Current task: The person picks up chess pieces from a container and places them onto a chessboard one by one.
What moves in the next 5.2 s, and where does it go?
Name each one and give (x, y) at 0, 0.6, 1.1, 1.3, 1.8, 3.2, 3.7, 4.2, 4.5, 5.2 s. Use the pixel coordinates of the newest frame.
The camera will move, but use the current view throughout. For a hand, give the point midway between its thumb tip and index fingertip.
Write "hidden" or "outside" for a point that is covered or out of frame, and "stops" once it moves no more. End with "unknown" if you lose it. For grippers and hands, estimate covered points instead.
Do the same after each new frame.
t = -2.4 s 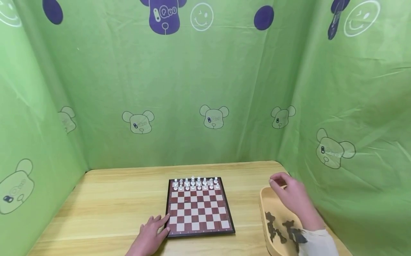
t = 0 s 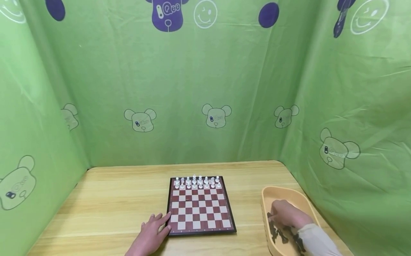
black chess piece: hidden (276, 208) (271, 193) (265, 188) (254, 182) (243, 182) (232, 193) (230, 198) (230, 200) (228, 207)
right hand: (279, 216) (286, 210) (278, 194) (270, 187) (260, 182) (250, 182) (240, 192) (237, 197) (237, 199) (235, 206)

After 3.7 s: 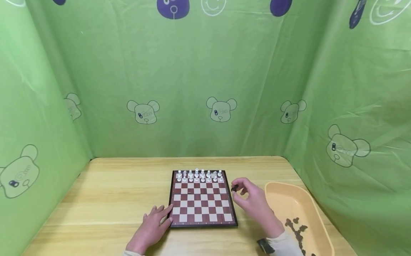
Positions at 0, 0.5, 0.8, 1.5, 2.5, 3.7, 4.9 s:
black chess piece: (235, 188) (232, 193) (233, 195) (230, 202) (228, 209) (229, 212) (228, 214)
right hand: (243, 188) (239, 193) (239, 195) (237, 202) (235, 208) (236, 213) (236, 215)

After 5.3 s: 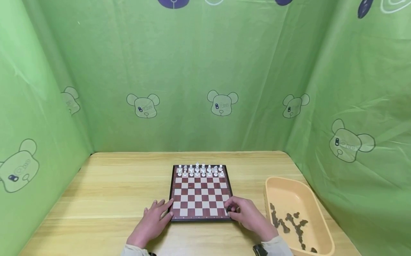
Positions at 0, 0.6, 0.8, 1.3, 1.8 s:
right hand: (236, 209) (238, 205) (243, 202) (266, 190) (291, 189)

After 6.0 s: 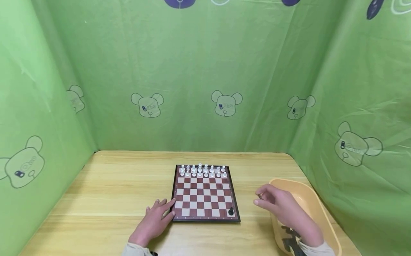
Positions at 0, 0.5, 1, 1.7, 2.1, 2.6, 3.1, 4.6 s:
black chess pawn: (260, 196) (248, 192) (249, 184) (243, 181) (237, 186) (235, 189) (232, 193) (229, 204)
right hand: (264, 197) (252, 192) (255, 183) (252, 180) (247, 185) (244, 188) (242, 191) (239, 201)

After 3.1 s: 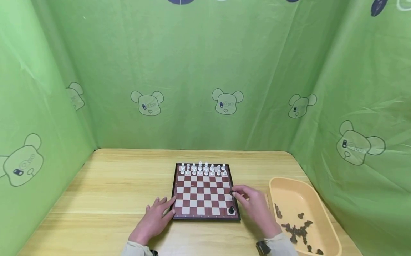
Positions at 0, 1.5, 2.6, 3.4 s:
black chess pawn: (232, 192) (229, 203) stops
right hand: (242, 190) (240, 200) (240, 201) (258, 187)

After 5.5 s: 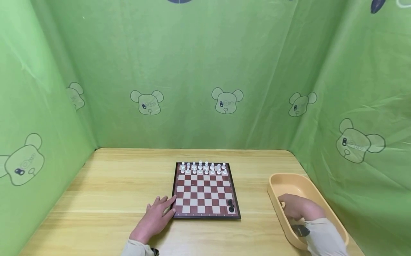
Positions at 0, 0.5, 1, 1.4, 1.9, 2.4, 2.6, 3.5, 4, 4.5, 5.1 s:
black chess piece: hidden hidden hidden (283, 194) (289, 180) (285, 171) (273, 172) (249, 173) (233, 177) (213, 182) (201, 187)

